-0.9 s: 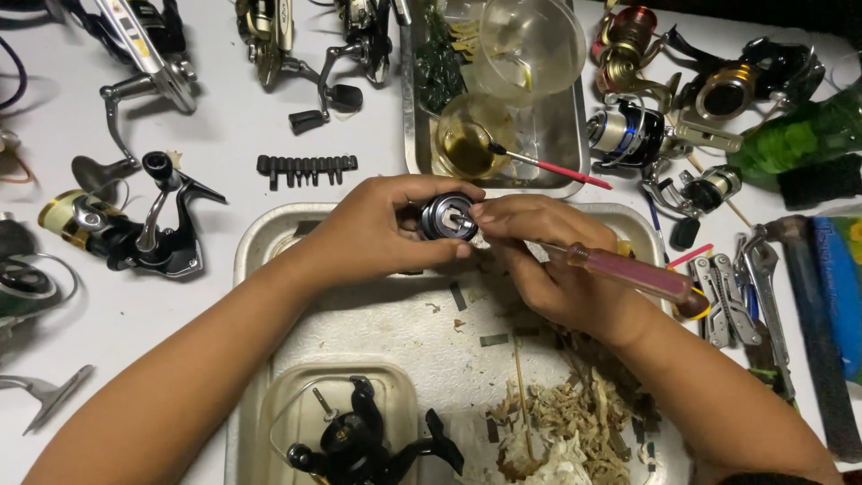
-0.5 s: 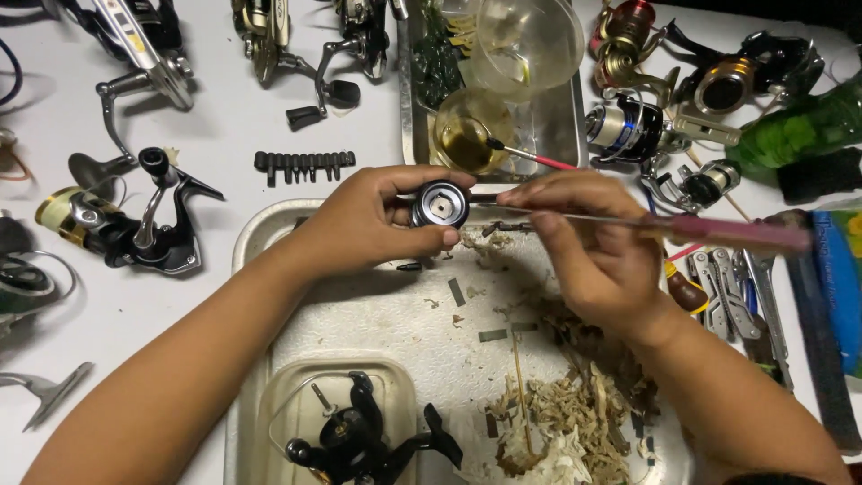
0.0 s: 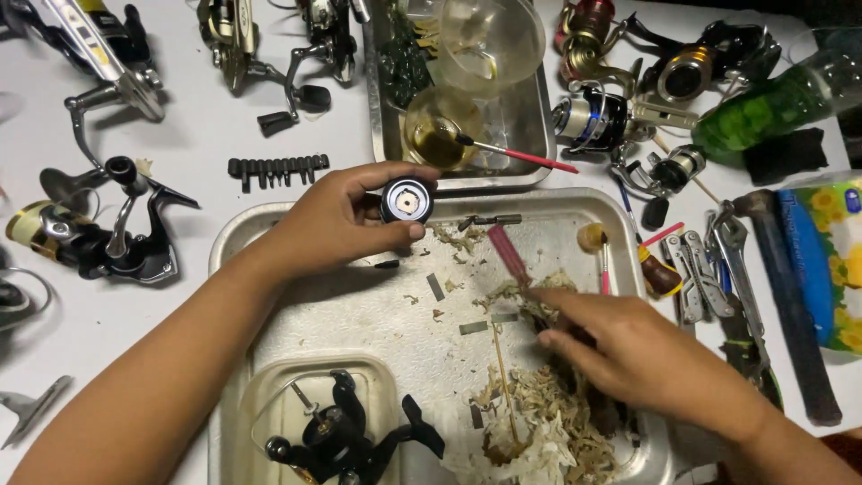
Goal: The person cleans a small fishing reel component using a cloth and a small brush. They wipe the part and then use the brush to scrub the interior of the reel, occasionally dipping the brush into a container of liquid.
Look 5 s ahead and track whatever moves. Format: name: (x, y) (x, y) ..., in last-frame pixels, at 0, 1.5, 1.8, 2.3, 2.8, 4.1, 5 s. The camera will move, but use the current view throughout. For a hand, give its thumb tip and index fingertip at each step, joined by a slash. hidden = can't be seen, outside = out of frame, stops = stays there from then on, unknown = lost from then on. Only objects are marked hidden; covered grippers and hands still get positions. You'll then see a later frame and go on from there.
round black reel spool: (407, 201) (414, 187) (404, 171) (406, 198) (400, 186) (441, 184) (417, 192)
screwdriver with translucent red handle: (529, 288) (494, 337) stops
left hand: (420, 236)/(437, 176) (432, 227)/(442, 161) (421, 213)/(435, 139) (418, 240)/(445, 169) (413, 231)/(437, 154) (458, 222)/(477, 146) (432, 226)/(445, 165)
right hand: (543, 346)/(526, 295) (689, 278)/(615, 189) (558, 270)/(530, 170) (627, 236)/(556, 214) (634, 240)/(557, 174) (466, 220)/(455, 186) (537, 223)/(531, 204)

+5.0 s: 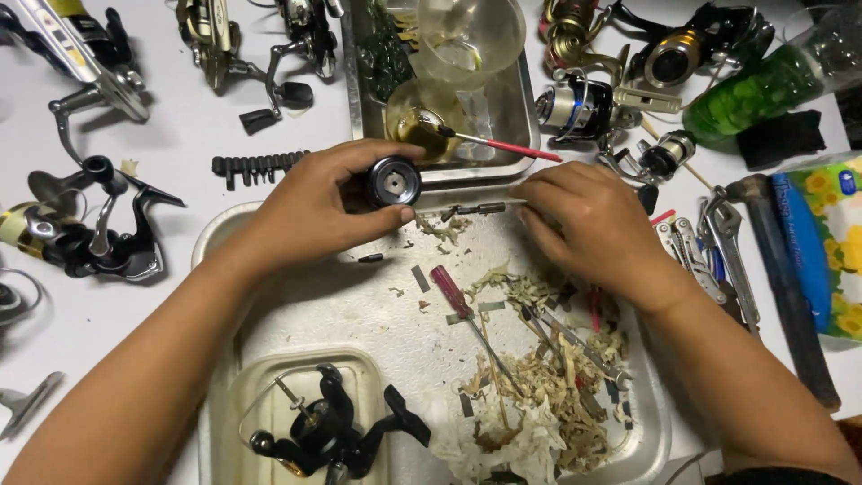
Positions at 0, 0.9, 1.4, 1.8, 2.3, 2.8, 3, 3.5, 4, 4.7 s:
round black reel spool: (395, 182) (434, 184) (433, 188) (438, 200) (437, 216) (436, 217) (433, 213) (425, 203) (410, 222) (407, 223)
screwdriver with translucent red handle: (473, 323) (473, 323) (475, 321) (536, 263) hidden hidden hidden (546, 264) (543, 312) (542, 336)
left hand: (410, 215)/(423, 154) (446, 224)/(468, 163) (444, 227)/(453, 168) (443, 239)/(457, 184) (441, 248)/(472, 197) (435, 247)/(469, 201) (436, 244)/(464, 196) (433, 237)/(458, 186) (423, 261)/(438, 201) (417, 264)/(437, 210)
right hand: (521, 211)/(514, 192) (471, 274)/(464, 262) (445, 301)/(437, 275) (493, 235)/(467, 205) (471, 261)/(443, 218) (467, 269)/(442, 218) (464, 267)/(439, 215) (516, 233)/(468, 184) (525, 290)/(514, 253) (678, 294)/(610, 293)

